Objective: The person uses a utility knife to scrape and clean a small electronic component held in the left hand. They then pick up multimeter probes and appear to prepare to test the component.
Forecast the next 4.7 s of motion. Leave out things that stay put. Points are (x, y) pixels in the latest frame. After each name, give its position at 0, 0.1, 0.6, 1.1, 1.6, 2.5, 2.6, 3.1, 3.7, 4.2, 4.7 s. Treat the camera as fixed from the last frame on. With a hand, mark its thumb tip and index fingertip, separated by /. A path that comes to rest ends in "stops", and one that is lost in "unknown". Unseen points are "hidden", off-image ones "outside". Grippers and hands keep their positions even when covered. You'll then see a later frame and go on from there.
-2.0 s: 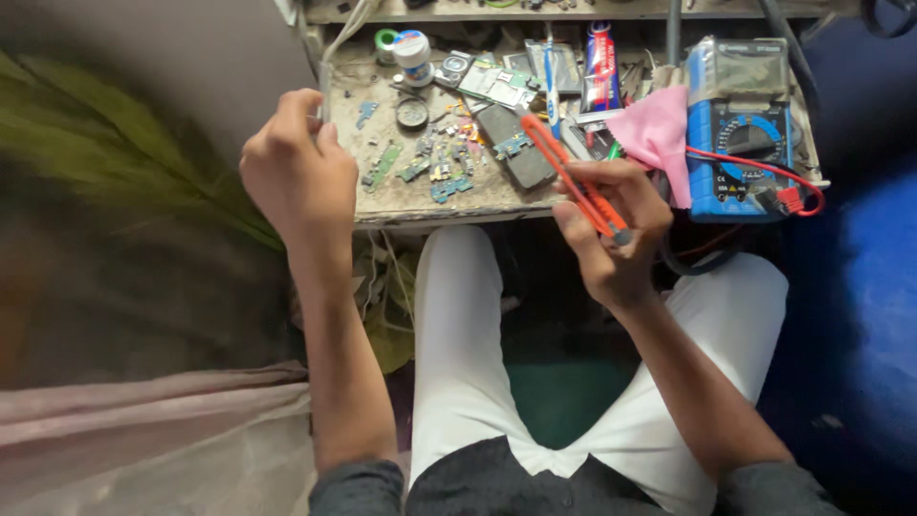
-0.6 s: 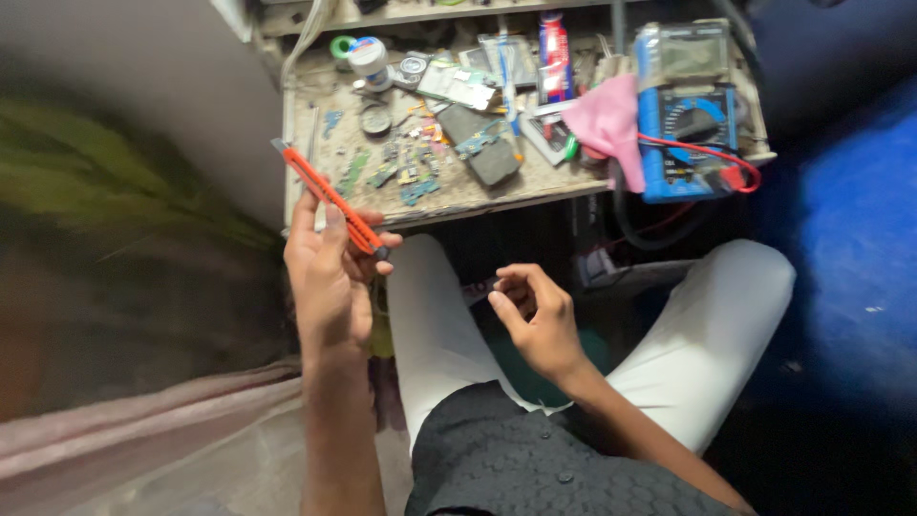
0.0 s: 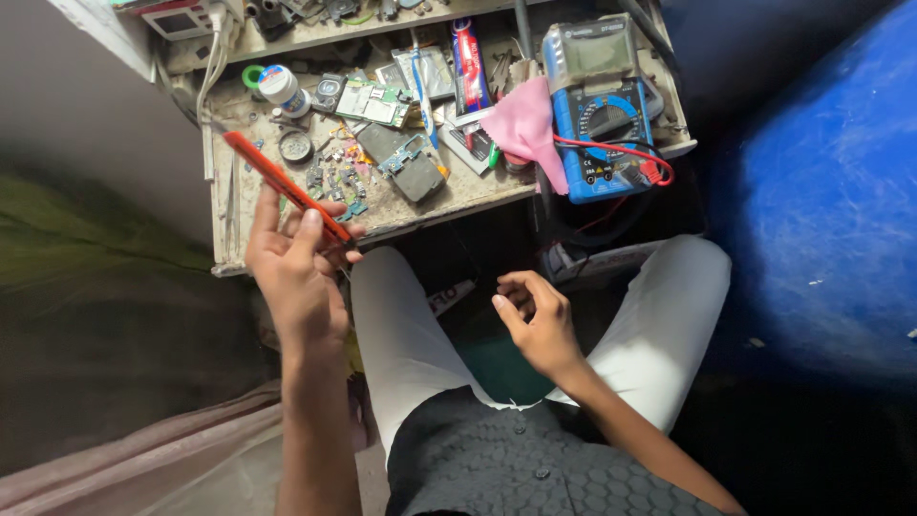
orange utility knife: (289, 188) (323, 181) (437, 97) (434, 96) (457, 130) (447, 112) (454, 108) stops
left hand: (314, 211)/(280, 165) (344, 214)/(313, 162) (441, 138)/(437, 90) (442, 144)/(436, 87) (476, 131)/(456, 132) (505, 187)/(475, 157) (519, 218)/(491, 192) (537, 310)/(536, 314) (539, 283)/(529, 240) (531, 303)/(528, 295) (510, 292)/(505, 283)
right hand: (497, 297)/(503, 283) (497, 295)/(501, 281) (560, 292)/(564, 284) (563, 275)/(583, 256) (560, 267)/(568, 262) (542, 284)/(542, 283) (536, 285)/(531, 284) (540, 300)/(549, 293) (547, 243)/(545, 235) (524, 302)/(520, 272) (512, 324)/(515, 318)

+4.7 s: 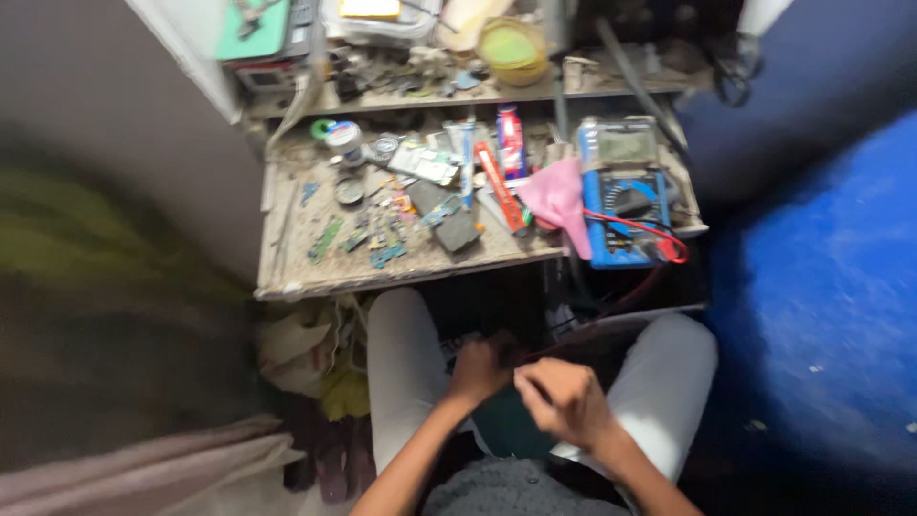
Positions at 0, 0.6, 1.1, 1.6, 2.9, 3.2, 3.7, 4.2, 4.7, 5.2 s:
red multimeter probe: hidden (540, 356) (480, 309) (487, 312) (480, 211) stops
black multimeter probe: hidden (532, 342) (505, 348) (505, 342) (413, 232) stops
left hand: (521, 354)/(517, 344) (522, 372)/(529, 332) (473, 342)/(488, 304) (475, 350)/(497, 314) (424, 227)/(418, 217) (420, 225)/(415, 218) (421, 230)/(418, 222) stops
right hand: (524, 385)/(527, 379) (476, 370)/(475, 361) (486, 333)/(481, 324) (489, 333)/(489, 324) (481, 207)/(475, 208) (487, 206)/(481, 208) stops

